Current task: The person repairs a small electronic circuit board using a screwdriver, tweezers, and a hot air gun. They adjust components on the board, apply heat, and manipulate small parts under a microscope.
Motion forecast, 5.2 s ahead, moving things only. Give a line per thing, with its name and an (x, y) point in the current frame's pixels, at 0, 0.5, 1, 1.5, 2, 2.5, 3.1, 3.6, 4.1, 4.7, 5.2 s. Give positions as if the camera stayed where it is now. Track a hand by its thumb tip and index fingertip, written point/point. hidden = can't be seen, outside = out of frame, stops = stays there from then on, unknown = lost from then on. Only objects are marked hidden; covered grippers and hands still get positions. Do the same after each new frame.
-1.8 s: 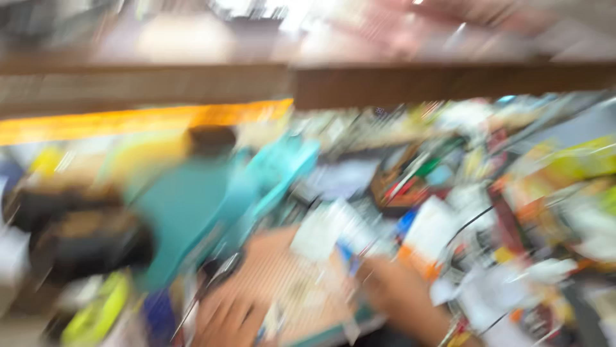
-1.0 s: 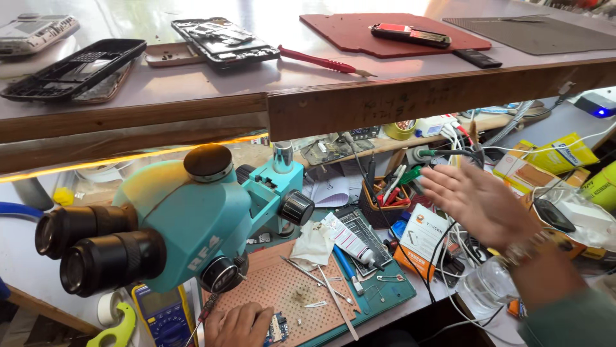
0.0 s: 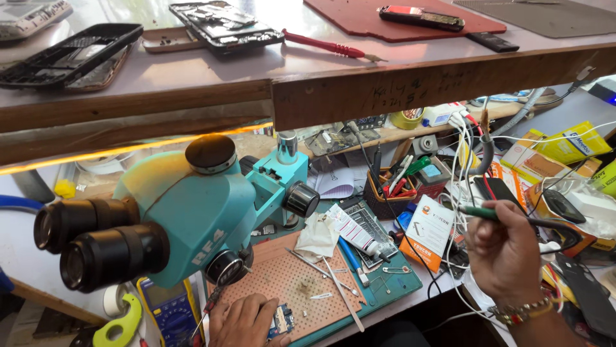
soldering iron with green grip: (499, 216) (456, 287) (444, 132) (448, 110) hidden hidden (406, 255) (391, 267) (361, 306) (371, 296) (375, 303)
screwdriver wrapped with solder wire: (212, 301) (212, 301) (212, 301) (212, 301) (212, 301) (212, 301) (212, 301) (222, 294) (308, 323) (287, 321) (284, 319)
small blue circuit board: (277, 321) (278, 322) (276, 326) (282, 323) (282, 318) (257, 327) stops
left hand: (288, 337)/(274, 300) (288, 342)/(275, 309) outside/(276, 298) (293, 345)/(280, 297) (293, 336)/(277, 307) (158, 289)/(156, 283) (222, 301)/(213, 293) (217, 312)/(213, 292) (328, 346)/(308, 335) (308, 330)/(303, 327) (304, 327)/(297, 321)
right hand: (505, 206)/(490, 211) (459, 282)/(454, 267) (441, 128)/(436, 125) (435, 92)/(427, 102) unknown

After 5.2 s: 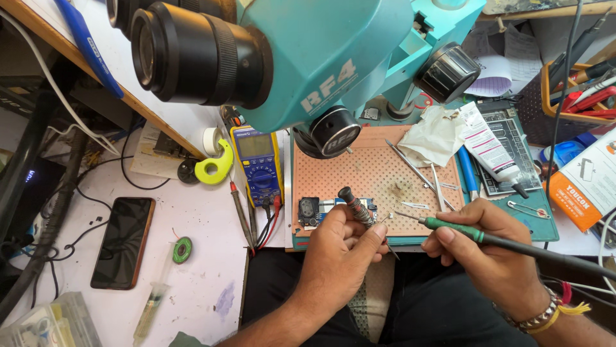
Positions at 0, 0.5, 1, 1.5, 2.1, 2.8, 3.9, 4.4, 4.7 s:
soldering iron with green grip: (479, 236) (476, 239) (477, 240) (476, 240) (476, 240) (482, 214) (453, 221) stops
screwdriver wrapped with solder wire: (361, 212) (361, 213) (361, 212) (360, 212) (361, 211) (328, 159) (300, 166) stops
small blue circuit board: (332, 209) (332, 209) (332, 209) (332, 209) (332, 209) (332, 209) (361, 202) stops
left hand: (382, 228)/(374, 218) (384, 229)/(375, 221) (383, 228)/(374, 221) (383, 228)/(373, 220) (381, 228)/(374, 221) (325, 166)/(324, 157) (352, 216)/(358, 189) stops
right hand: (446, 230)/(441, 220) (439, 236)/(436, 225) (439, 238)/(437, 226) (437, 240)/(437, 226) (440, 239)/(438, 227) (449, 204)/(450, 190) (420, 226)/(419, 211) stops

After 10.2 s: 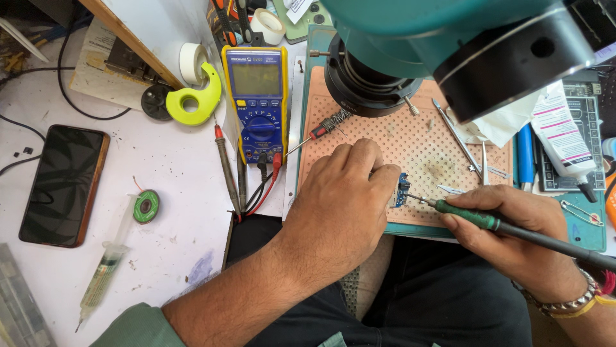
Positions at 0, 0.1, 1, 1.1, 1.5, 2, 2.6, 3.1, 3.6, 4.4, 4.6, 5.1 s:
soldering iron with green grip: (497, 225) (498, 225) (501, 224) (501, 224) (501, 223) (502, 224) (504, 227) (512, 225) (530, 226) (497, 223) (496, 223) (521, 214)
right hand: (452, 222)/(456, 204) (453, 222)/(457, 204) (454, 223)/(458, 202) (455, 223)/(458, 202) (455, 223)/(458, 204) (455, 223)/(459, 203) (455, 223)/(461, 204) (460, 220)/(469, 202) (474, 217)/(482, 203) (451, 220)/(453, 200) (451, 220)/(452, 200) (468, 211)/(469, 198)

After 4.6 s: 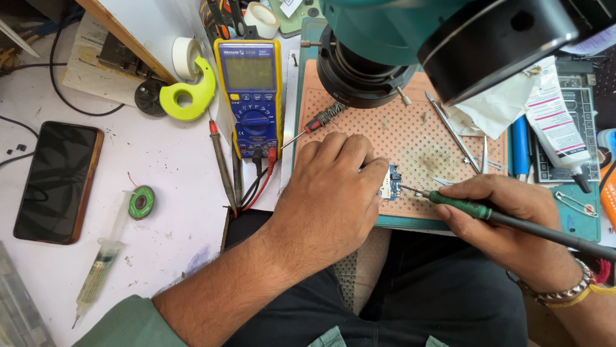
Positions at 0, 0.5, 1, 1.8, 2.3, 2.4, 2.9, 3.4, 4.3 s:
soldering iron with green grip: (489, 214) (513, 205) (545, 208) (523, 218) (515, 220) (515, 221) (513, 225) (514, 227) (520, 226)
small blue circuit board: (388, 182) (388, 183) (390, 184) (389, 185) (320, 183) stops
left hand: (370, 193)/(379, 166) (371, 194)/(380, 166) (371, 194)/(386, 169) (373, 199)/(391, 162) (405, 198)/(412, 172) (405, 199)/(412, 174) (409, 203)/(418, 177) (413, 204)/(416, 184) (410, 201)/(413, 181)
right hand: (444, 212)/(446, 192) (461, 203)/(462, 190) (489, 198)/(492, 188) (470, 211)/(477, 203) (464, 215)/(473, 204) (464, 216)/(471, 205) (462, 217)/(470, 209) (462, 222)/(472, 210) (466, 219)/(478, 208)

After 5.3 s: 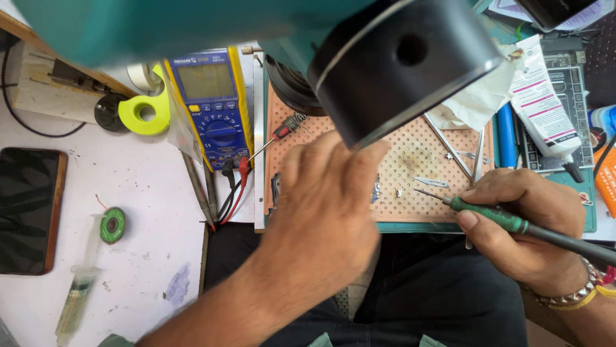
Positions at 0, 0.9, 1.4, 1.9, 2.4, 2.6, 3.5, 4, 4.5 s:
soldering iron with green grip: (525, 227) (508, 228) outside outside hidden hidden hidden hidden hidden
small blue circuit board: (373, 189) (362, 188) (362, 194) (356, 189) stops
left hand: (356, 203)/(375, 133) (336, 195)/(364, 146) (338, 209)/(368, 166) (349, 210)/(366, 163) (340, 204)/(359, 169) (340, 207)/(360, 170) (346, 205)/(363, 170) (344, 202)/(361, 174) (341, 199)/(357, 172)
right hand: (464, 211)/(475, 200) (452, 217)/(459, 200) outside outside outside outside (426, 213)/(423, 199) (404, 206)/(402, 195) (421, 204)/(427, 183)

